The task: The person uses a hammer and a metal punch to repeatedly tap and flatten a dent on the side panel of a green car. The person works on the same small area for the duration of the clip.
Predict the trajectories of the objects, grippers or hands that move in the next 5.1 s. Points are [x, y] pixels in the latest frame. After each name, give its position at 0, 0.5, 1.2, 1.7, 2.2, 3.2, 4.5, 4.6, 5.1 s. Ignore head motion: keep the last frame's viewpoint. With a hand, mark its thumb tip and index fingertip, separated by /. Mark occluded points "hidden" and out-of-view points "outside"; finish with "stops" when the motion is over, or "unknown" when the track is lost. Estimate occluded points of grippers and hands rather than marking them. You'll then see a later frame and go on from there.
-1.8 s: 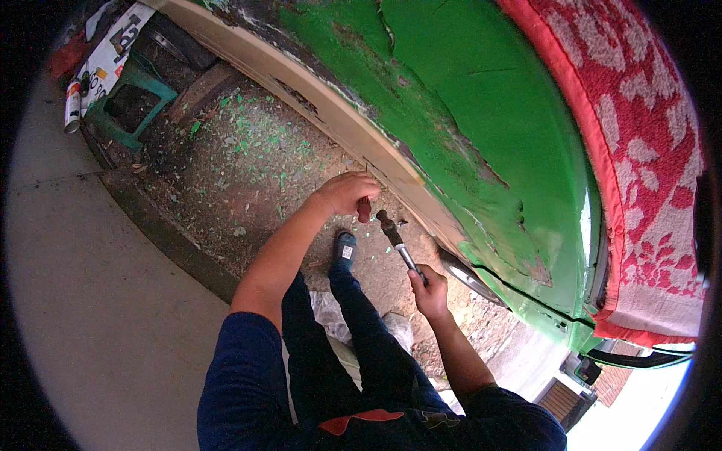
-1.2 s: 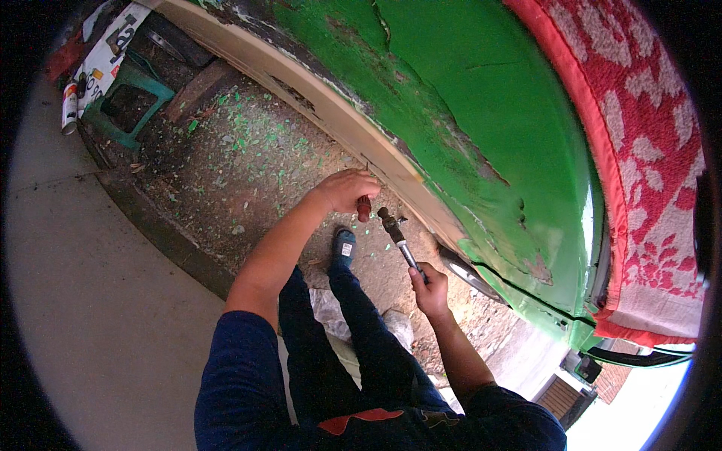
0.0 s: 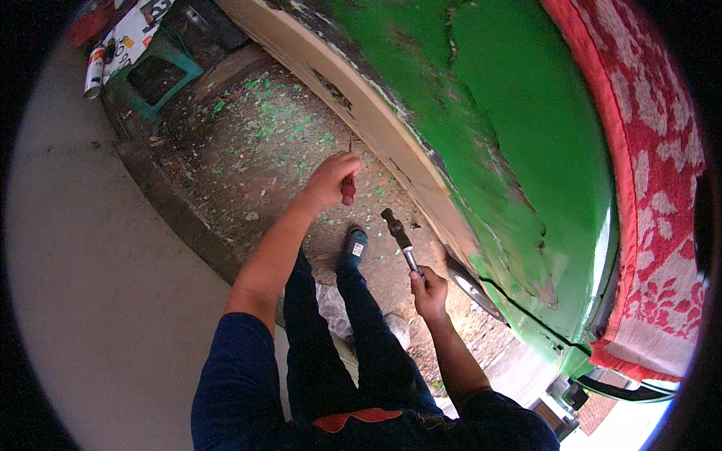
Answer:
claw hammer with metal shaft: [407, 251] [394, 220] [398, 212] [383, 205] [378, 198] [330, 159] [369, 193] [367, 191] [326, 183]
red-handled metal punch (screwdriver): [349, 180] [325, 149] [316, 136] [302, 121] [294, 114] [302, 98] [284, 102] [287, 100] [299, 98]
left hand: [351, 186]/[350, 174] [335, 149]/[330, 142] [325, 128]/[322, 125] [312, 122]/[307, 113] [304, 115]/[300, 108] [299, 108]/[300, 94] [293, 101]/[298, 94] [295, 100]/[300, 92] [297, 104]/[308, 89]
right hand: [409, 274]/[411, 272] [394, 244]/[394, 243] [401, 241]/[401, 241] [392, 237]/[393, 235] [386, 229]/[389, 227] [349, 192]/[356, 188] [376, 224]/[378, 224] [373, 224]/[377, 221] [340, 202]/[346, 188]

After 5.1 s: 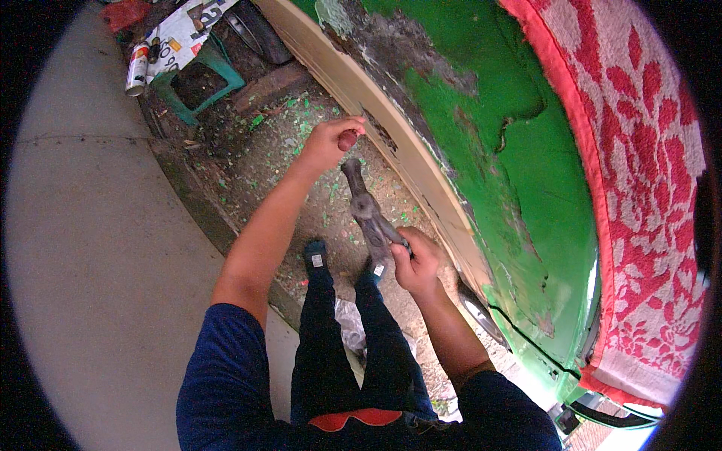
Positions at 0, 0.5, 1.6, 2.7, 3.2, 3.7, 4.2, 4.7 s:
claw hammer with metal shaft: [379, 223] [381, 203] [371, 174] [412, 225] [409, 222] [389, 214] [417, 228] [416, 228]
red-handled metal punch (screwdriver): [351, 136] [349, 142] [340, 132] [347, 154] [353, 153] [359, 159] [362, 167] [356, 159]
left hand: [348, 141]/[360, 129] [346, 146]/[358, 135] [343, 138]/[350, 129] [359, 155]/[361, 149] [364, 155]/[365, 148] [362, 167]/[367, 153] [369, 169]/[371, 162] [365, 158]/[367, 152]
right hand: [390, 241]/[395, 229] [393, 230]/[396, 223] [383, 204]/[388, 204] [417, 255]/[418, 256] [415, 253]/[416, 253] [400, 241]/[403, 238] [422, 257]/[421, 262] [421, 257]/[420, 260]

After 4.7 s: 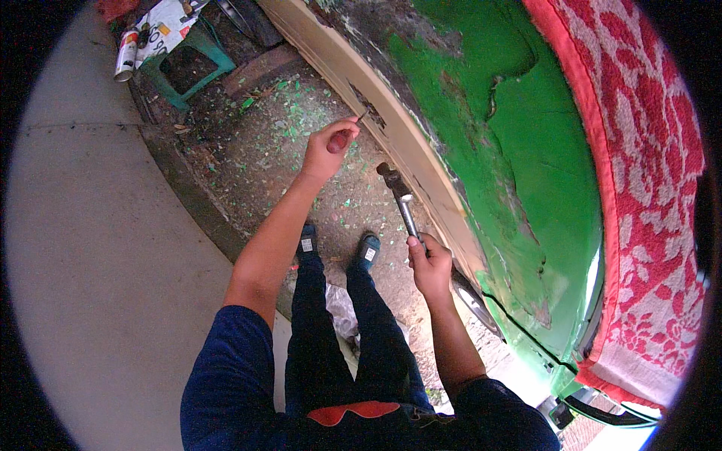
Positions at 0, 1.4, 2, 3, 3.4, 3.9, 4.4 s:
claw hammer with metal shaft: [405, 207] [419, 220] [493, 296] [550, 319] [532, 355] [527, 358] [522, 350]
red-handled metal punch (screwdriver): [343, 136] [319, 162] [349, 250] [454, 255] [467, 262] [480, 269] [481, 274]
left hand: [353, 136]/[355, 129] [334, 159]/[334, 150] [367, 249]/[367, 244] [466, 263]/[466, 255] [474, 275]/[479, 269] [486, 275]/[492, 270] [487, 277]/[495, 273]
right hand: [410, 239]/[409, 242] [423, 257]/[422, 260] [487, 329]/[482, 327] [531, 347]/[522, 346] [511, 378]/[501, 382] [509, 380]/[501, 382] [512, 377]/[512, 367]

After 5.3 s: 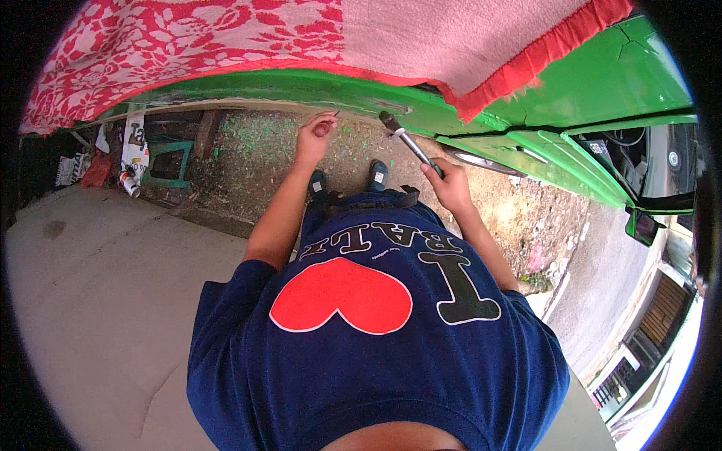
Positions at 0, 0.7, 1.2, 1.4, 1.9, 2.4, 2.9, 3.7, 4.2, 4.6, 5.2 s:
claw hammer with metal shaft: [411, 144] [447, 154] [452, 154] [453, 156] [451, 166] [440, 192] [439, 195] [428, 211] [414, 215] [404, 209] [405, 205]
red-handled metal punch (screwdriver): [325, 126] [366, 131] [378, 133] [381, 142] [394, 152] [399, 157] [395, 153] [393, 156] [390, 152] [395, 149] [397, 149]
left hand: [334, 126]/[335, 120] [377, 133]/[377, 127] [388, 136]/[389, 129] [387, 142]/[392, 135] [394, 164]/[403, 152] [406, 159]/[402, 155] [411, 156]/[394, 152] [408, 160]/[394, 154] [404, 155]/[391, 150] [409, 154]/[394, 149] [410, 153]/[397, 150]
right hand: [423, 168]/[427, 168] [454, 180]/[453, 190] [461, 180]/[463, 194] [462, 182]/[464, 197] [459, 194]/[459, 207] [445, 217]/[448, 223] [443, 221]/[449, 226] [432, 231]/[438, 231] [420, 238]/[427, 236] [415, 232]/[426, 228] [416, 225]/[426, 224]

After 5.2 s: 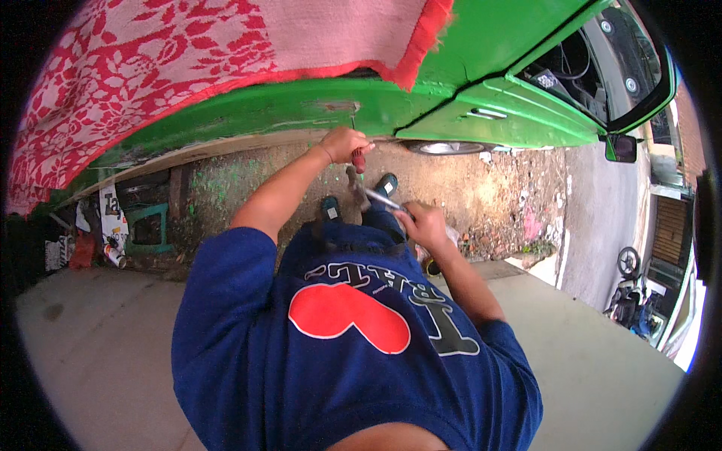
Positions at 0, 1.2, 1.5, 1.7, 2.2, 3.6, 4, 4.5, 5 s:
claw hammer with metal shaft: [379, 198] [408, 192] [402, 185] [409, 178] [421, 175] [484, 190] [464, 221] [395, 254] [384, 242]
red-handled metal punch (screwdriver): [358, 150] [339, 140] [343, 145] [345, 146] [352, 144] [400, 155] [393, 165] [373, 171] [366, 172]
left hand: [371, 149]/[358, 150] [353, 135]/[342, 143] [357, 135]/[343, 141] [361, 136]/[346, 142] [373, 135]/[357, 139] [399, 163]/[394, 151] [388, 170]/[388, 160] [366, 171]/[366, 163] [359, 170]/[359, 163]
right hand: [397, 215]/[407, 212] [415, 208]/[423, 212] [409, 202]/[415, 203] [414, 196]/[421, 203] [423, 196]/[427, 207] [478, 210]/[467, 220] [447, 235]/[435, 241] [381, 259]/[367, 260] [368, 249]/[354, 251]

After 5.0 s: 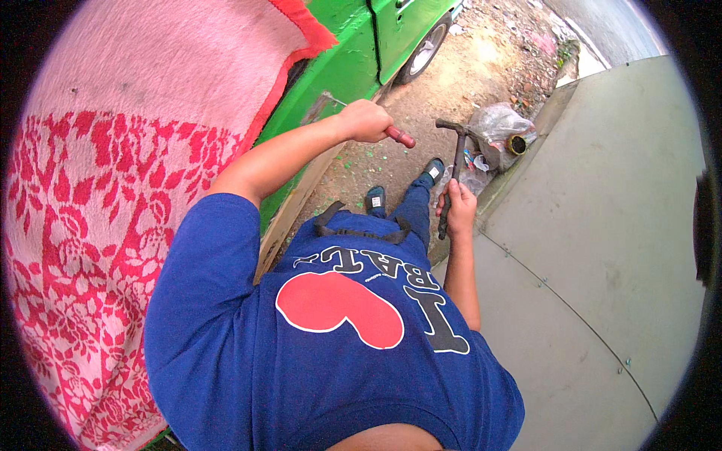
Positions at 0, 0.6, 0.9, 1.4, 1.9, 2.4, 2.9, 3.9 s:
claw hammer with metal shaft: [458, 163] [462, 166] [451, 176] [443, 179] [437, 166] [438, 162] [453, 173] [467, 178]
red-handled metal punch (screwdriver): [389, 130] [391, 126] [395, 125] [394, 121] [395, 111] [397, 116] stops
left hand: [384, 134]/[378, 130] [387, 130]/[380, 127] [389, 128]/[383, 126] [387, 121]/[383, 118] [389, 114]/[386, 113] [390, 118]/[386, 117] [389, 116]/[385, 116] [390, 121]/[388, 120]
right hand: [453, 180]/[444, 193] [452, 182]/[446, 185] [446, 191]/[434, 200] [442, 191]/[428, 201] [436, 186]/[423, 195] [439, 181]/[426, 191] [446, 181]/[433, 190] [456, 188]/[439, 196]

